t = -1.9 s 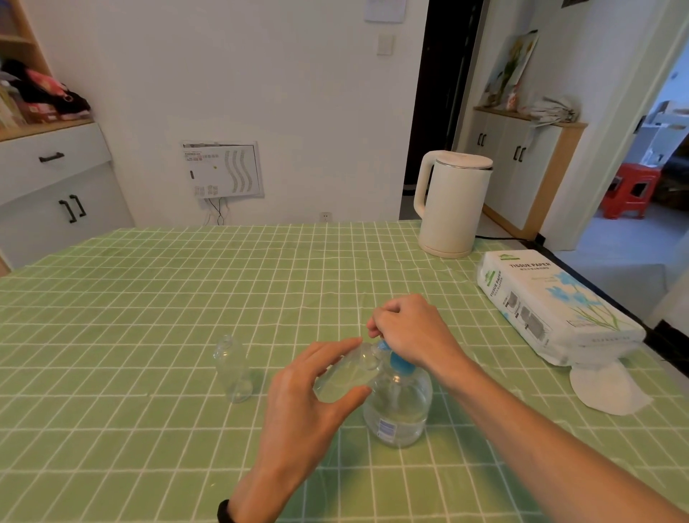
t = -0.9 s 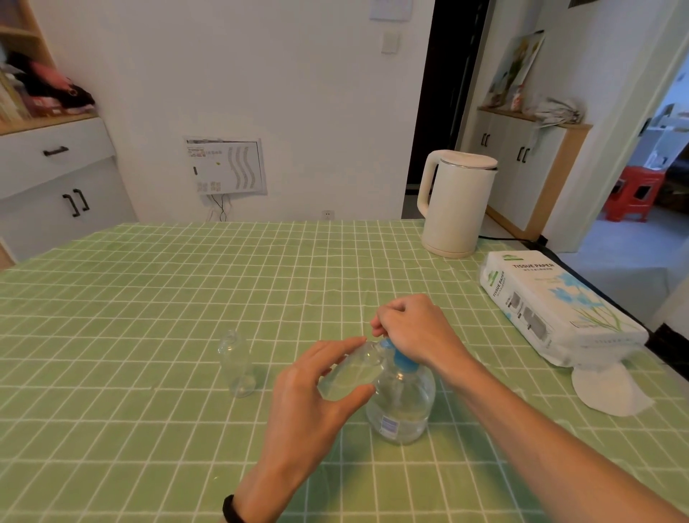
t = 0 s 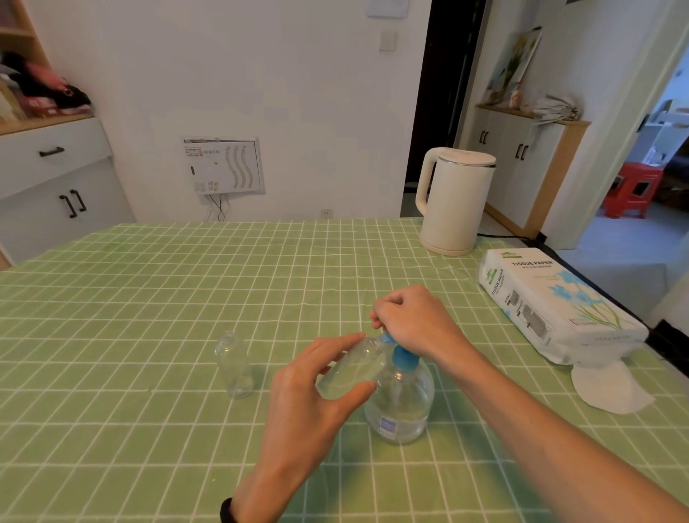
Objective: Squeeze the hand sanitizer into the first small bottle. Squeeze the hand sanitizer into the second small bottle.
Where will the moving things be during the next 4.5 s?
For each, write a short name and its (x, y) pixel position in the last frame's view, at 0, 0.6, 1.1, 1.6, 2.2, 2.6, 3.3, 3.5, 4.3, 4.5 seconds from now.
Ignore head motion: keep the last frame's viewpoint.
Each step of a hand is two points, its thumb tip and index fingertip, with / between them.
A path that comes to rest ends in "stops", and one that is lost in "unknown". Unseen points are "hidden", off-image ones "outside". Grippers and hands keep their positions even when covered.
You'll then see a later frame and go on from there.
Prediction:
small clear plastic bottle: (350, 369) (348, 372) (346, 373) (346, 373) (347, 374) (324, 359) (299, 346) stops
small clear plastic bottle: (234, 364) (234, 364) (234, 364) (234, 364) (234, 364) (234, 364) (234, 364) (234, 364) (225, 363) (249, 365)
left hand: (373, 385)/(365, 337) (370, 389)/(362, 340) (367, 388)/(356, 340) (365, 390)/(354, 341) (366, 389)/(353, 342) (331, 366)/(322, 331) (300, 355)/(295, 320) (305, 358)/(288, 314) (252, 370)/(221, 337) (276, 375)/(251, 339)
right hand: (378, 306)/(380, 322) (381, 312)/(378, 330) (382, 308)/(380, 323) (382, 306)/(382, 323) (382, 308)/(381, 324) (384, 307)/(379, 326) (384, 304)/(366, 318) (384, 306)/(368, 318) (384, 305)/(368, 320) (382, 306)/(368, 323)

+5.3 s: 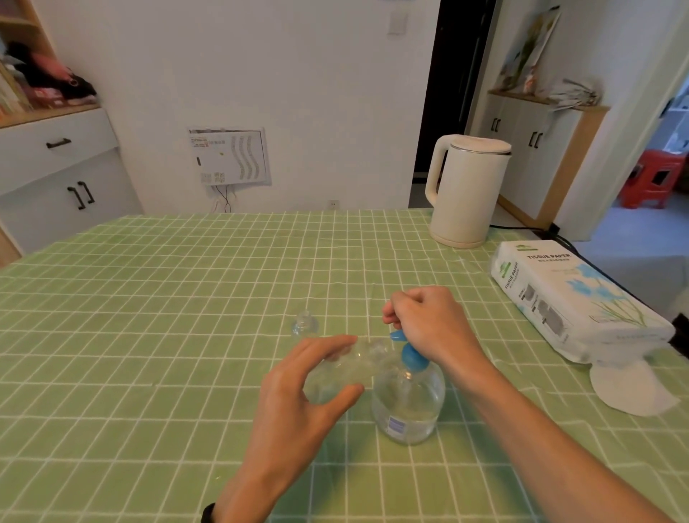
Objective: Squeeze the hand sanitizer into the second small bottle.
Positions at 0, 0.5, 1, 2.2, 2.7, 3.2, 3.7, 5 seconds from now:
small clear plastic bottle: (344, 370) (355, 362) (356, 357) (353, 365) (352, 364) (352, 361) (351, 363) (352, 368)
left hand: (359, 388)/(356, 341) (373, 378)/(368, 330) (374, 374)/(371, 323) (374, 384)/(369, 329) (376, 383)/(368, 335) (380, 380)/(369, 329) (375, 382)/(369, 332) (376, 386)/(368, 334)
right hand: (394, 302)/(385, 322) (393, 305)/(390, 322) (392, 297)/(404, 318) (395, 306)/(403, 325) (396, 304)/(398, 328) (392, 298)/(401, 317) (394, 302)/(402, 330) (386, 306)/(388, 325)

